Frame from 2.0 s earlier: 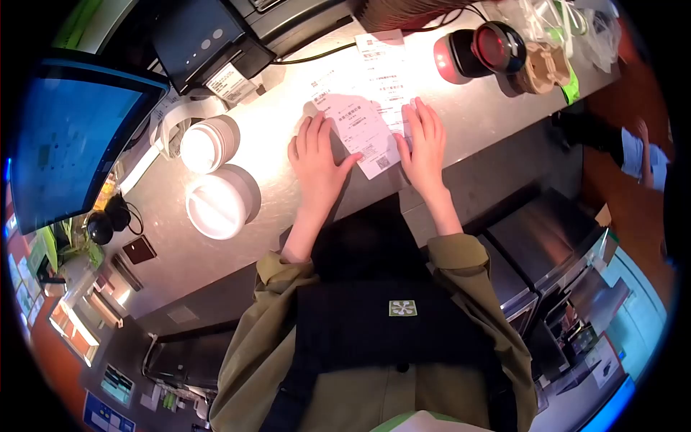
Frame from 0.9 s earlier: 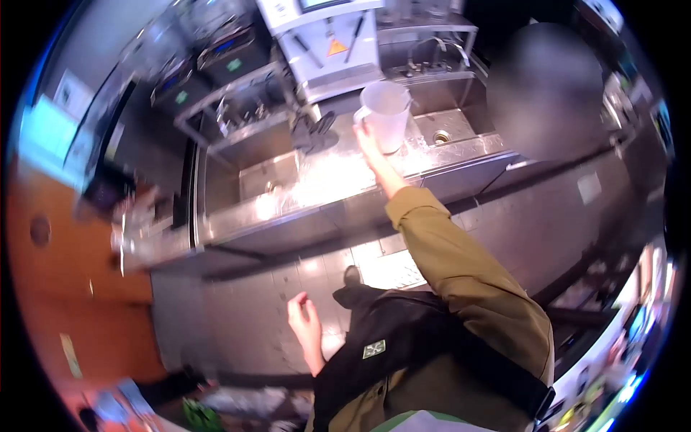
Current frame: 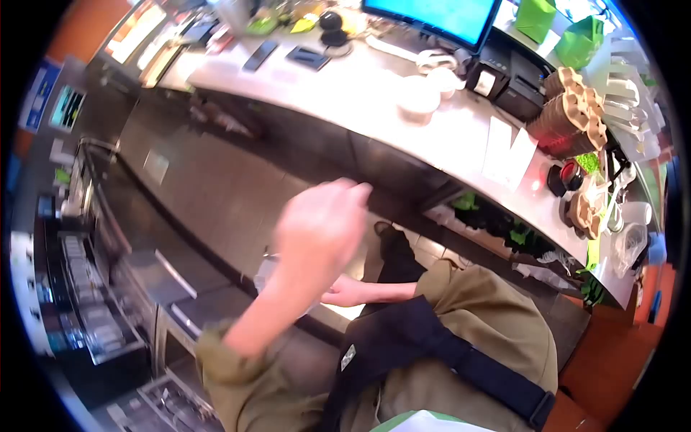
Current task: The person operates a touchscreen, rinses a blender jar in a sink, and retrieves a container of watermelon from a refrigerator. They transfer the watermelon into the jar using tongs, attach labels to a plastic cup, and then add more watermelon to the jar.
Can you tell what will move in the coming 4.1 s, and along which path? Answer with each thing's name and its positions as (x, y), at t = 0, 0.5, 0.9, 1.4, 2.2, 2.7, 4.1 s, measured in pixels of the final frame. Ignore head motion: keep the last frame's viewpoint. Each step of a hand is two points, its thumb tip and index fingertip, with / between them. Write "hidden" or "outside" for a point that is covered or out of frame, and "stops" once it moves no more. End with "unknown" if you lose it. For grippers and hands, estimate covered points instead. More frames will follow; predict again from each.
translucent plastic pitcher with spoon: (279, 283) (385, 72) (230, 79) (116, 98) (68, 145) (68, 167) (71, 178)
white round slotted pitcher lid: (418, 97) (391, 136) (311, 87) (135, 160) (76, 173) (74, 183) (67, 180)
left hand: (354, 212)/(365, 188) (400, 90)/(402, 88) (245, 45)/(248, 40) (95, 133)/(99, 134) (68, 162)/(67, 162) (69, 175)/(68, 178) (68, 176)/(68, 177)
right hand: (319, 298)/(333, 299) (382, 163)/(392, 174) (278, 115)/(285, 123) (140, 94)/(143, 97) (79, 149)/(81, 147) (74, 170)/(76, 167) (73, 177)/(75, 178)

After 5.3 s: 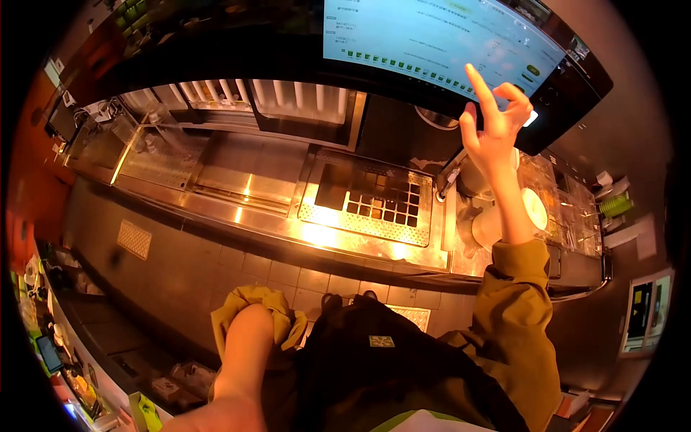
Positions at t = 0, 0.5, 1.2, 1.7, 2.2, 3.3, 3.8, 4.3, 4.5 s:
clear blender jar: hidden hidden hidden hidden (76, 90) (77, 125) (81, 137) stops
black square blender lid: hidden hidden hidden hidden (73, 82) (79, 121) (92, 144) stops

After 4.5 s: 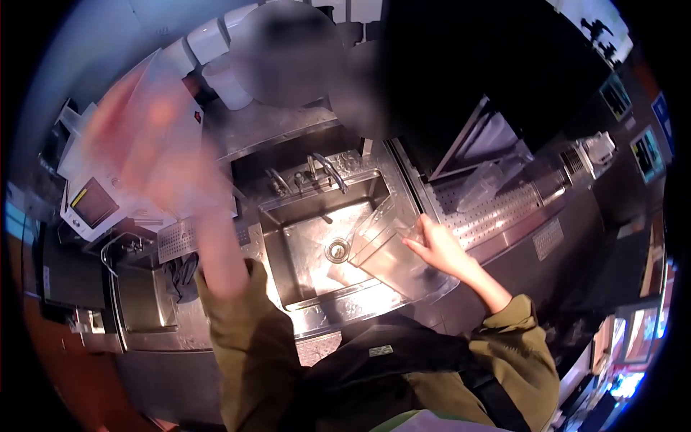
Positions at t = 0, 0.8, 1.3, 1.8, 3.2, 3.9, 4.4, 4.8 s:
clear blender jar: (399, 251) (411, 246) (402, 270) (431, 250) (442, 254) (465, 307) (567, 316) (608, 276)
clear blender jar: (311, 78) (311, 78) (311, 78) (311, 78) (301, 50) (298, 286) (336, 315) (555, 260)
black square blender lid: hidden (273, 255) (216, 277) (216, 277) (216, 277) hidden hidden hidden
left hand: (222, 69)/(208, 46) (248, 272)/(244, 264) (321, 226)/(315, 216) (348, 195)/(343, 192) (347, 47)/(332, 57) (347, 262)/(330, 250) (342, 318)/(330, 333) (567, 263)/(565, 273)
right hand: (406, 241)/(422, 229) (429, 238)/(440, 231) (428, 269)/(440, 264) (451, 258)/(463, 253) (463, 272)/(476, 266) (454, 288)/(464, 273) (568, 318)/(570, 312) (606, 286)/(609, 287)

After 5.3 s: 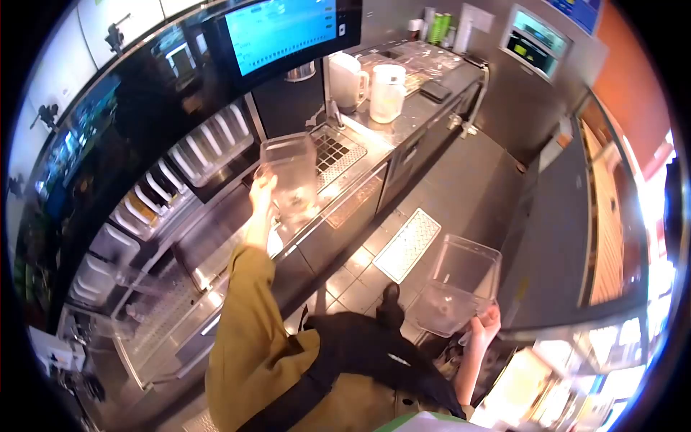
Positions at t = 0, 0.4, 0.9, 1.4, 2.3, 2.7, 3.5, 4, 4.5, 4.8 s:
clear blender jar: (458, 285) (478, 179) (440, 121) (428, 112) (431, 116) (426, 117) (423, 123) (446, 111) (448, 59) (439, 69)
clear blender jar: (289, 173) (320, 114) (323, 90) (340, 50) (308, 116) (313, 120) stops
left hand: (273, 179)/(267, 177) (314, 130)/(308, 130) (318, 110)/(307, 110) (348, 26)/(341, 14) (307, 136)/(299, 139) (319, 134)/(310, 136) (438, 88)/(433, 82) (432, 78)/(428, 78) (454, 66)/(452, 66) (444, 78)/(442, 76)
right hand: (474, 317)/(483, 312) (497, 187)/(502, 181) (458, 117)/(460, 111) (447, 108)/(449, 102) (448, 111)/(450, 105) (442, 108)/(444, 103) (438, 114)/(439, 108) (462, 110)/(465, 106) (456, 72)/(454, 66) (459, 80)/(454, 72)

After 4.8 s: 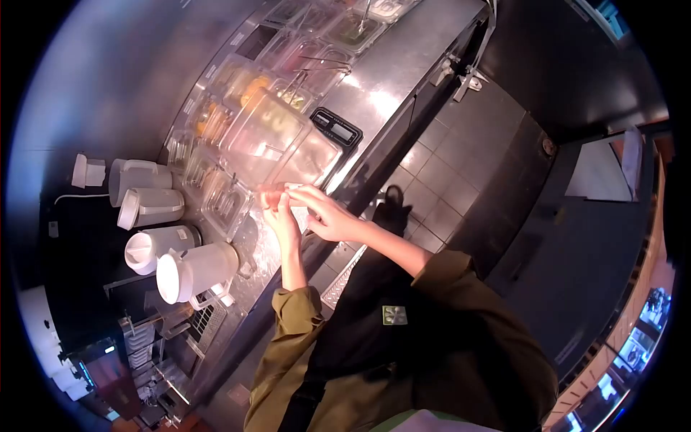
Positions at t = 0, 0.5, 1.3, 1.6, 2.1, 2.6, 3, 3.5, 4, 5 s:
stainless steel refrigerator door: (405, 124) (439, 110) (490, 91) (536, 85) (517, 79) (514, 59) (509, 20) outside outside hidden
clear container of watermelon: hidden hidden (428, 58) (428, 58) (421, 73) (508, 66) (425, 44) (378, 71) (375, 58) (166, 56)
metal tongs: (324, 63) (324, 63) (324, 63) (324, 63) (324, 63) (324, 63) (324, 63) (312, 61) (350, 33) (152, 4)
left hand: (283, 194)/(276, 191) (346, 171)/(332, 169) (440, 91)/(434, 86) (431, 80)/(432, 85) (415, 95)/(412, 96) (507, 117)/(489, 116) (420, 95)/(405, 96) (386, 119)/(368, 118) (364, 102)/(356, 104) (101, 149)/(104, 152)
right hand: (313, 214)/(295, 189) (446, 97)/(438, 99) (529, 109)/(525, 111) (564, 80)/(562, 82) (565, 81)/(564, 87) (562, 81)/(561, 86) (508, 31)/(504, 27) (321, 67)/(316, 55) (360, 33)/(349, 29) outside

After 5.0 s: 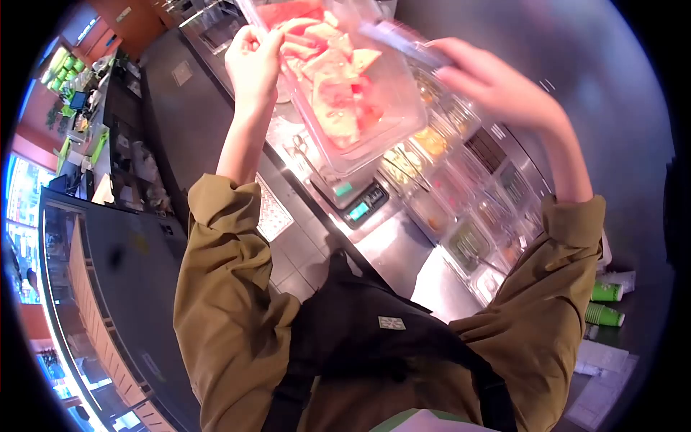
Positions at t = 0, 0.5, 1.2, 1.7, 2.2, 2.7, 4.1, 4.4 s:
clear container of watermelon: (333, 76) (293, 47) (295, 58) (295, 64) (295, 67) (301, 77) (313, 86) (315, 97)
metal tongs: (405, 45) (331, 79) (383, 111) (375, 100) (369, 117) (322, 94) (371, 131) (324, 95)
left hand: (280, 32)/(276, 36) (263, 40)/(256, 47) (254, 44)/(247, 51) (254, 45)/(247, 54) (256, 45)/(246, 56) (266, 47)/(256, 57) (282, 34)/(268, 45) (283, 30)/(270, 43)
right hand: (441, 75)/(430, 59) (337, 93)/(340, 88) (396, 133)/(391, 122) (383, 119)/(379, 102) (382, 124)/(382, 115) (338, 106)/(341, 98) (383, 140)/(378, 128) (338, 108)/(342, 99)

